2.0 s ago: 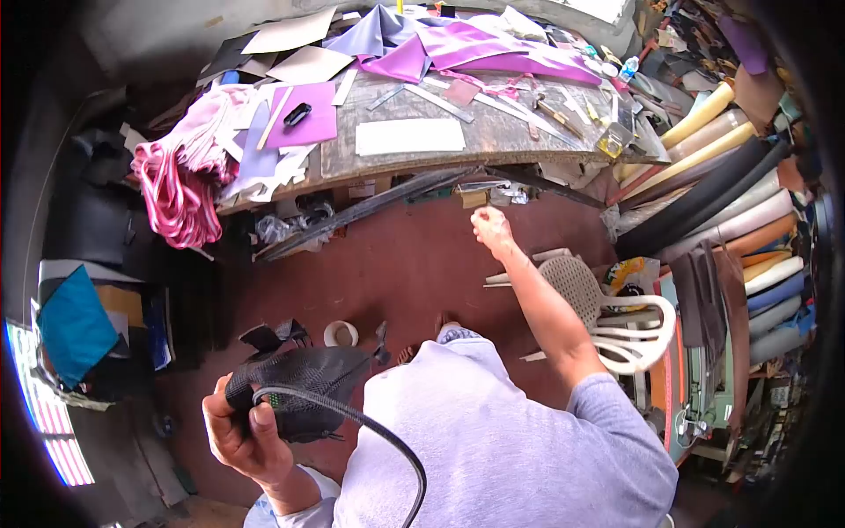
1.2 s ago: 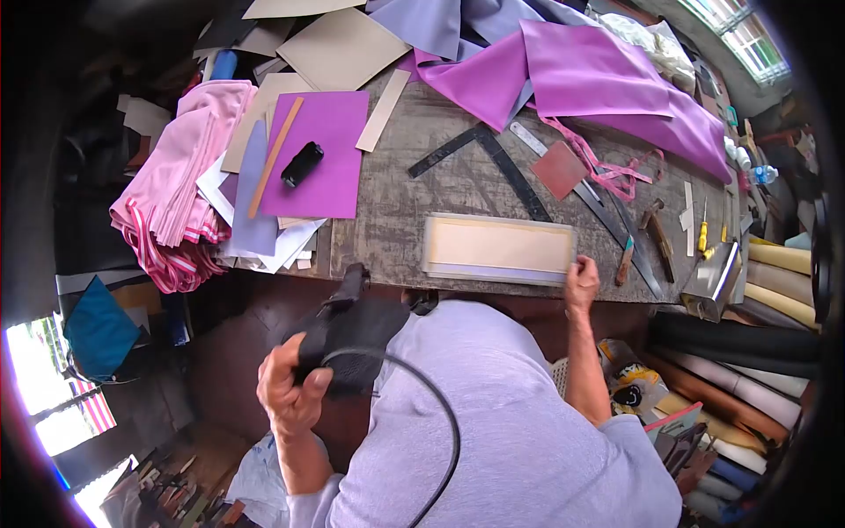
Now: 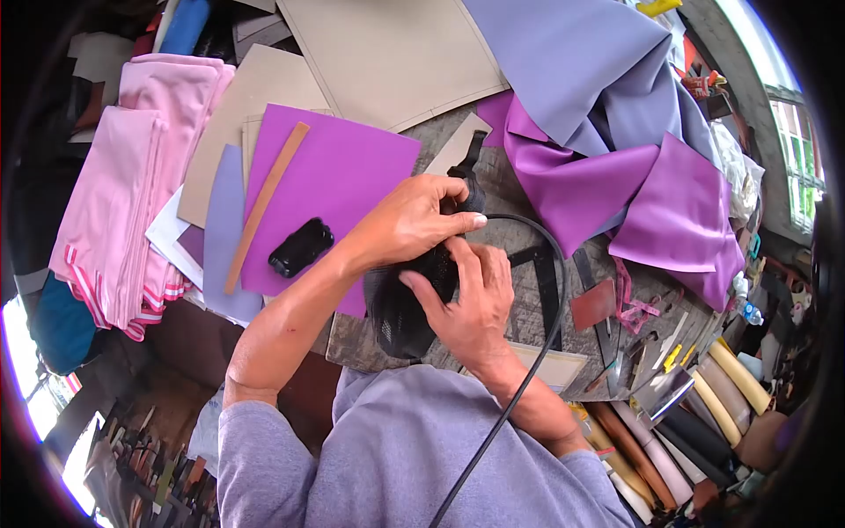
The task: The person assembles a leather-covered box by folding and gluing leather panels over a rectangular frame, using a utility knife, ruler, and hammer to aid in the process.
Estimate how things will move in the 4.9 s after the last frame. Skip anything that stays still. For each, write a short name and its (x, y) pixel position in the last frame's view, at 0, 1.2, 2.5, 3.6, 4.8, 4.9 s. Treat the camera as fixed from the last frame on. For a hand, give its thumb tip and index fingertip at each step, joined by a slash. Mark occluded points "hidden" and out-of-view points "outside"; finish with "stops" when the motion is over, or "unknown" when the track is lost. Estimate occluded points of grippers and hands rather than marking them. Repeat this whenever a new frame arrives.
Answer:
black mesh waist pouch: (412, 297) (437, 266) (447, 262) (439, 266) (462, 254) (460, 255)
small black device: (301, 247) (307, 254) (459, 296) (444, 293) hidden hidden
left hand: (480, 220)/(445, 223) (326, 273)/(294, 239) (451, 316)/(447, 291) (395, 366)/(392, 350) (449, 330)/(423, 324) (468, 301)/(438, 284)
right hand: (413, 275)/(449, 239) (445, 330)/(442, 297) (484, 323)/(491, 306) (435, 372)/(418, 353) (526, 204)/(529, 195) (525, 204)/(529, 193)

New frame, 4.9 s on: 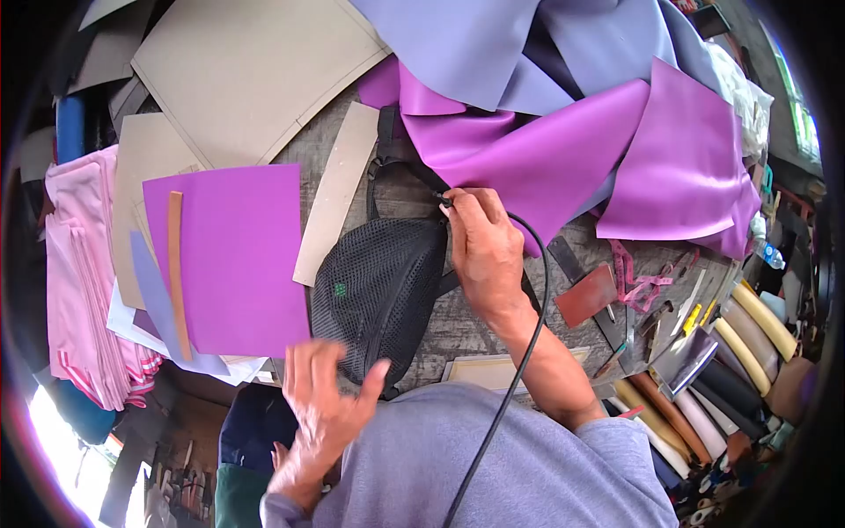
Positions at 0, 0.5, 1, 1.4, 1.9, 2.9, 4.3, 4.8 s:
black mesh waist pouch: (376, 297) (379, 358) (349, 475) (337, 520) hidden hidden hidden hidden
left hand: (387, 362)/(345, 350) (456, 271)/(426, 268) (356, 527)/(325, 502) outside (258, 441)/(262, 438) (394, 471)/(391, 457) (516, 444)/(513, 439) (564, 429)/(558, 420)
right hand: (451, 211)/(453, 194) (539, 412)/(539, 399) (519, 445)/(515, 440) (496, 440)/(494, 434) (517, 449)/(514, 441) (559, 421)/(552, 416) (565, 434)/(553, 432) (559, 445)/(559, 437)

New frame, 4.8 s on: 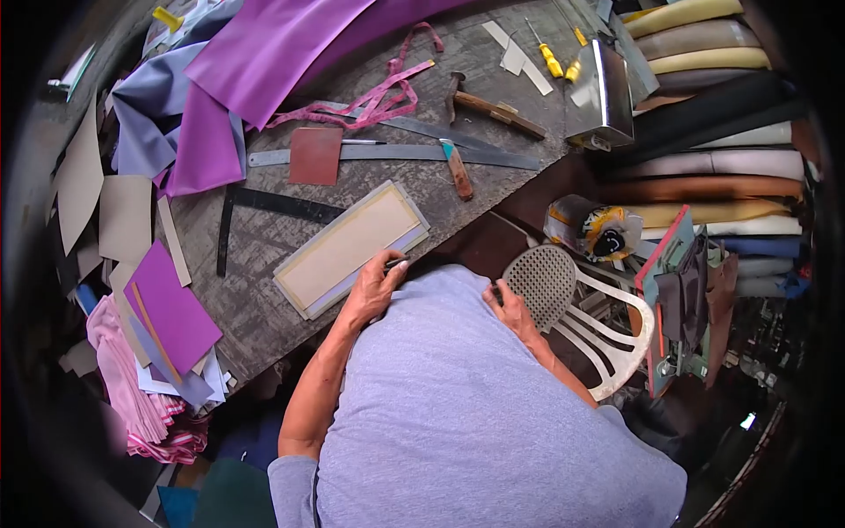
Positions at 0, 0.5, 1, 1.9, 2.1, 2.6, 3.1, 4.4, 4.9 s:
cardboard-backed purple leather panel: (350, 247) (350, 247) (350, 247) (350, 247) (350, 247) (350, 247) (350, 247) (348, 251) (373, 253)
left hand: (408, 264)/(404, 261) (459, 263)/(455, 263) (492, 278)/(488, 273) (502, 276)/(490, 273) (504, 277)/(488, 275) (511, 269)/(496, 269) (519, 257)/(493, 253) (320, 279)/(291, 250) (332, 268)/(322, 248)
right hand: (482, 295)/(489, 289) (560, 278)/(553, 290) (500, 283)/(496, 272) (501, 281)/(498, 267) (502, 282)/(498, 267) (503, 284)/(500, 266) (501, 291)/(498, 270) (367, 228)/(341, 206) (388, 229)/(372, 216)

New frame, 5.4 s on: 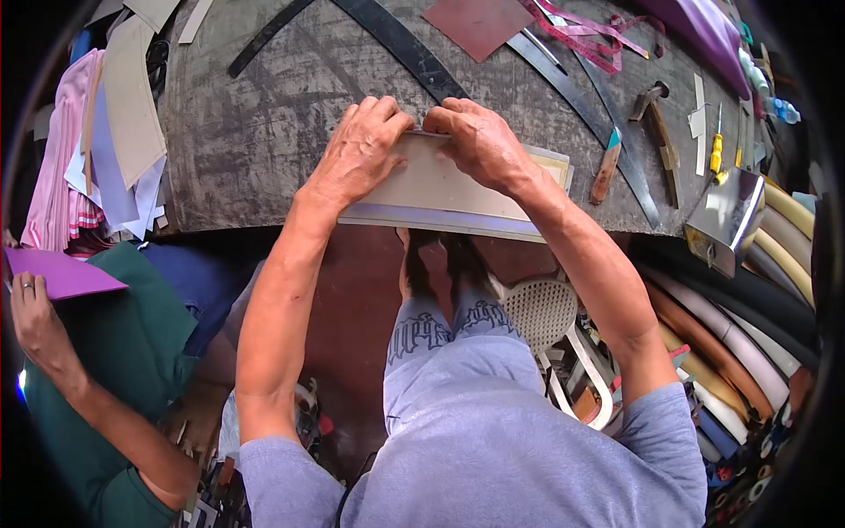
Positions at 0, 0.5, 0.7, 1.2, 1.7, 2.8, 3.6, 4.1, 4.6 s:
cardboard-backed purple leather panel: (442, 185) (438, 186) (434, 185) (437, 184) (437, 187) (461, 189) (457, 194) stops
left hand: (398, 159)/(409, 125) (399, 160)/(412, 129) (393, 162)/(407, 119) (349, 162)/(359, 123) (350, 161)/(362, 129) (505, 175)/(524, 139) (514, 173)/(535, 151) (517, 171)/(535, 154) (519, 189)/(536, 160)
right hand: (441, 149)/(432, 127) (445, 150)/(430, 136) (444, 146)/(431, 136) (404, 147)/(383, 122) (404, 145)/(380, 125) (552, 183)/(553, 147) (549, 182)/(550, 154) (548, 183)/(547, 155) (553, 202)/(553, 171)

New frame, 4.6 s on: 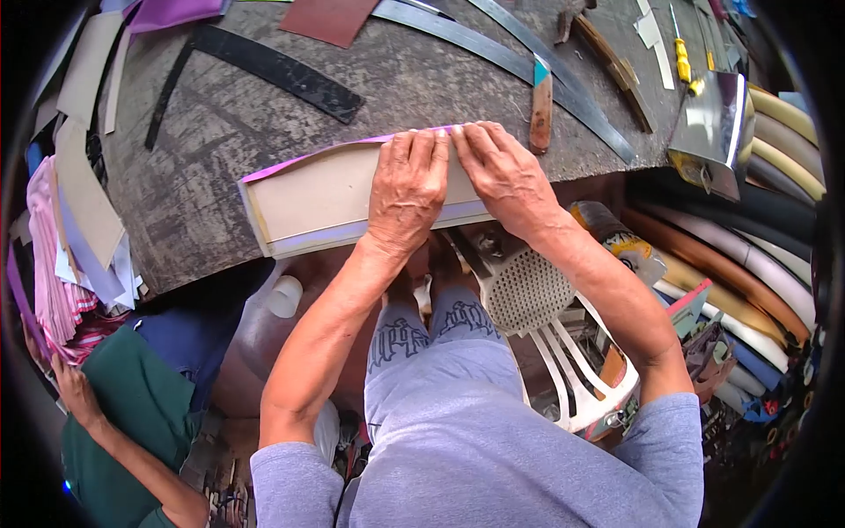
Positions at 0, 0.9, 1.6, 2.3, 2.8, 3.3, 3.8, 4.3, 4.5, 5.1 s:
cardboard-backed purple leather panel: (376, 191) (364, 190) (355, 197) (356, 195) (371, 191) (384, 196) (371, 199) (345, 200) (338, 211) (338, 153)
left hand: (431, 165)/(437, 127) (347, 177)/(357, 140) (296, 200)/(273, 159) (273, 202)/(247, 170) (281, 204)/(245, 179) (305, 205)/(270, 167) (311, 206)/(264, 172) (340, 180)/(330, 143) (340, 177)/(331, 163) unknown
right hand: (476, 168)/(461, 132) (399, 169)/(376, 138) (308, 186)/(289, 156) (281, 203)/(258, 168) (473, 173)/(465, 127) (491, 172)/(479, 124) (495, 176)/(475, 131) (393, 179)/(360, 143) (378, 175)/(364, 159) (374, 96)/(350, 62)

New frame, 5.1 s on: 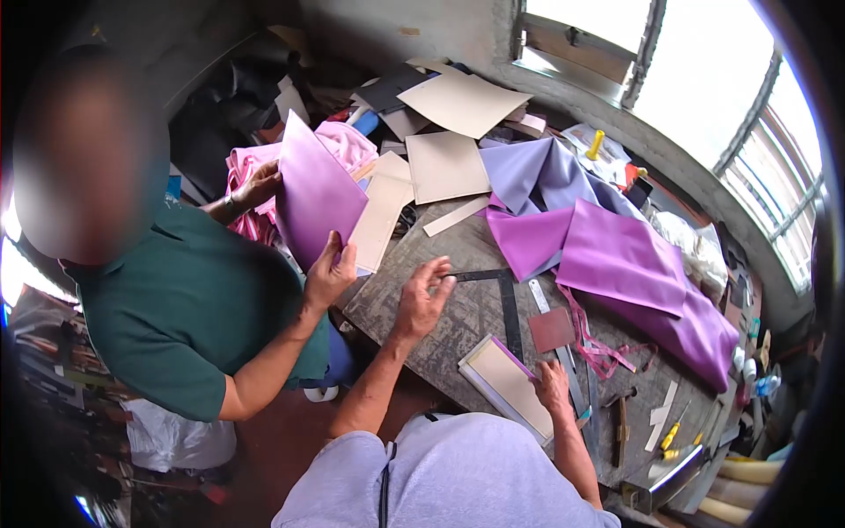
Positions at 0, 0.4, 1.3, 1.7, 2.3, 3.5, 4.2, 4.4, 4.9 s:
cardboard-backed purple leather panel: (508, 387) (499, 368) (473, 319) (473, 319) (473, 319) (485, 359) (441, 294) (434, 290) (434, 289)
square purple leather sheet: (317, 195) (329, 201) (434, 280) (444, 292) (440, 297) (459, 294) stops
long tan strip: hidden hidden (346, 181) (421, 248) (413, 262) (420, 262) (420, 262) (420, 262) hidden
left hand: (455, 279)/(445, 257) (365, 259)/(363, 250) (333, 200)/(332, 195) (399, 277)/(397, 268) (401, 290)/(398, 278) (470, 386)/(488, 391) (420, 282)/(419, 277) (414, 275)/(412, 269) (409, 278)/(408, 272)
right hand: (531, 380)/(538, 362) (344, 242)/(347, 226) (487, 284)/(482, 283) (484, 297)/(485, 302) (440, 258)/(433, 241) (531, 383)/(529, 373) (453, 310)/(455, 294) (442, 299)/(447, 286) (441, 298)/(444, 286)

